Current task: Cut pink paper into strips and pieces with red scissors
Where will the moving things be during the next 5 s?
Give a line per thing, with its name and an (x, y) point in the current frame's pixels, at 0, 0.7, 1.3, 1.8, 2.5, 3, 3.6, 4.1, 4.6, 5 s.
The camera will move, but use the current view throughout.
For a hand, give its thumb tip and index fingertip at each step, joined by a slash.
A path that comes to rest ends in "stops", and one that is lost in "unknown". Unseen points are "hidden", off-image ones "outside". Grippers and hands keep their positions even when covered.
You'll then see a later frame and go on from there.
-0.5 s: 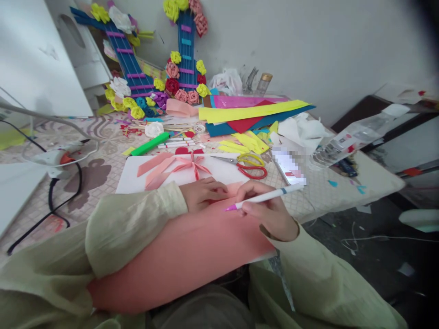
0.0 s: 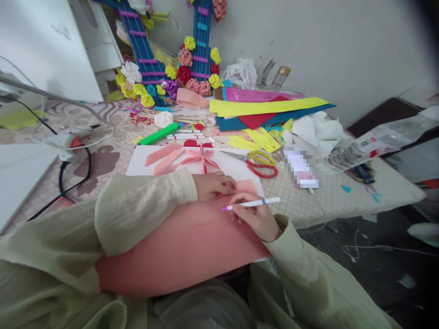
white marker with purple tip: (251, 204) (248, 214) (249, 215) (248, 215) (273, 212) (329, 193) (245, 139) (220, 132) (221, 125) (235, 156)
left hand: (222, 197)/(235, 199) (220, 196)/(235, 201) (217, 195)/(234, 201) (217, 195)/(235, 201) (216, 196)/(234, 200) (220, 189)/(236, 192) (172, 189)/(184, 183) (152, 194)/(166, 189) (164, 173)/(174, 172) (201, 176)/(205, 171)
right hand: (231, 206)/(231, 208) (231, 216)/(231, 218) (230, 217)/(231, 220) (231, 218)/(232, 220) (253, 210)/(252, 212) (300, 188)/(297, 189) (235, 138)/(234, 134) (211, 138)/(212, 136) (208, 132)/(210, 129) (209, 175)/(207, 164)

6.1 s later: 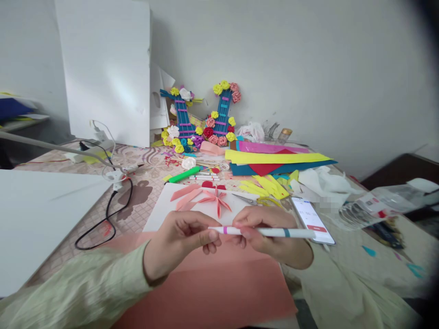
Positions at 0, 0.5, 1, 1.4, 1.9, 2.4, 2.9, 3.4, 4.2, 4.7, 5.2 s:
white marker with purple tip: (264, 232) (193, 170) hidden hidden hidden hidden hidden hidden hidden hidden hidden
folded pink paper strip: (245, 233) (245, 233) (240, 234) (245, 231) (229, 180) (229, 181) (229, 181) (229, 181) (228, 181) (232, 181) (229, 203)
folded pink paper strip: (187, 198) (187, 198) (187, 198) (187, 198) (187, 198) (187, 198) (188, 195) (188, 196) (186, 198) (188, 190) (204, 181)
left hand: (220, 237)/(225, 236) (197, 170)/(194, 172) (193, 176)/(191, 173) (184, 188)/(184, 185) (157, 257)/(165, 238) (171, 219)/(185, 211) (179, 205)/(183, 205) (176, 204)/(184, 200) (177, 198)/(180, 200) (180, 195)/(179, 199) (202, 184)/(197, 186)
right hand: (240, 230)/(239, 237) (269, 206)/(265, 202) (248, 235)/(243, 232) (254, 228)/(254, 229) (231, 174)/(231, 175) (264, 201)/(262, 200) (287, 215)/(282, 215) (285, 219)/(281, 218) (233, 184)/(233, 180) (235, 175)/(233, 175) (233, 193)/(235, 190)

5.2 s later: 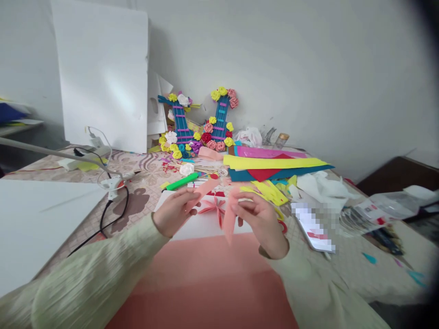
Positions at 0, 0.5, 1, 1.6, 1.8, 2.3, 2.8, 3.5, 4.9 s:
folded pink paper strip: (230, 216) (227, 211) (228, 211) (228, 215) (229, 216) (229, 218) (228, 221) (230, 226) hidden
folded pink paper strip: (204, 190) (216, 196) (221, 202) (221, 212) (223, 214) (224, 216) (224, 221) (227, 225) (193, 204)
left hand: (202, 194)/(197, 196) (214, 200)/(213, 203) (219, 204)/(218, 208) (218, 216)/(217, 237) (220, 218)/(218, 237) (219, 221)/(226, 219) (217, 222)/(222, 214) (218, 229)/(223, 219) (190, 207)/(191, 200)
right hand: (234, 204)/(236, 200) (229, 206)/(228, 196) (231, 206)/(228, 199) (229, 211)/(229, 202) (229, 213)/(227, 208) (227, 216)/(224, 212) (226, 220)/(224, 217) (224, 223)/(223, 218) (249, 210)/(248, 207)

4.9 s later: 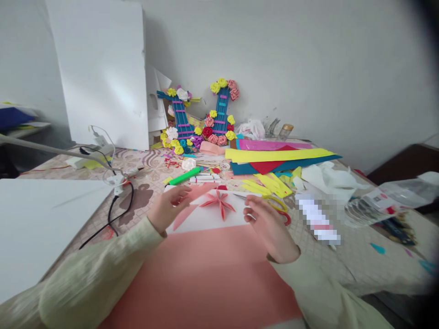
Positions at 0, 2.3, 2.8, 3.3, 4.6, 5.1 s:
large pink paper sheet: (192, 278) (176, 280) (202, 285) (281, 208) (254, 221) (248, 230)
pink paper flower: (219, 202) (219, 202) (219, 202) (219, 202) (174, 161) (167, 179)
right hand: (250, 201)/(249, 199) (285, 284)/(284, 264) (308, 301)/(309, 309) (408, 321)/(411, 316) (256, 272)/(253, 274) unknown

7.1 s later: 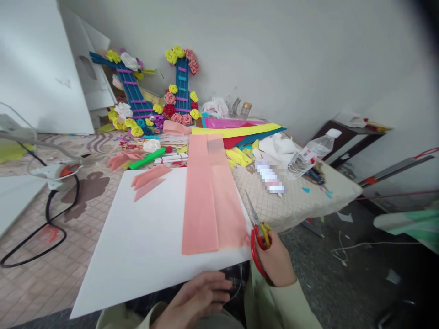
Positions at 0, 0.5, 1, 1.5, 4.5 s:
large pink paper sheet: (211, 194) (217, 197) (222, 198) (227, 195) (223, 189)
red and yellow scissors: (258, 233) (265, 228) (272, 229) (298, 203) hidden
left hand: (212, 291)/(223, 279) (231, 299)/(241, 298) (237, 292)/(245, 285) (225, 232)/(241, 224) (229, 217)/(236, 218)
right hand: (252, 236)/(260, 237) (262, 236)/(267, 228) (267, 233)/(270, 221) (271, 211)/(283, 207) unknown

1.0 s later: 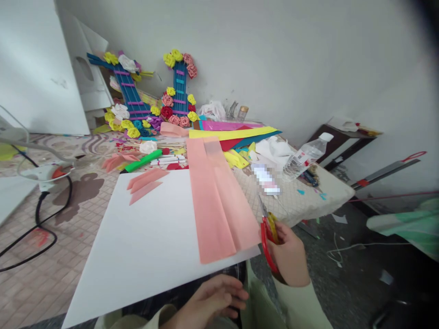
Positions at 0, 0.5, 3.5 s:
red and yellow scissors: (268, 230) (292, 204) hidden
left hand: (232, 294)/(241, 288) (221, 234)/(237, 225) (226, 219)/(232, 220)
right hand: (263, 234)/(266, 222) (266, 212)/(278, 208) unknown

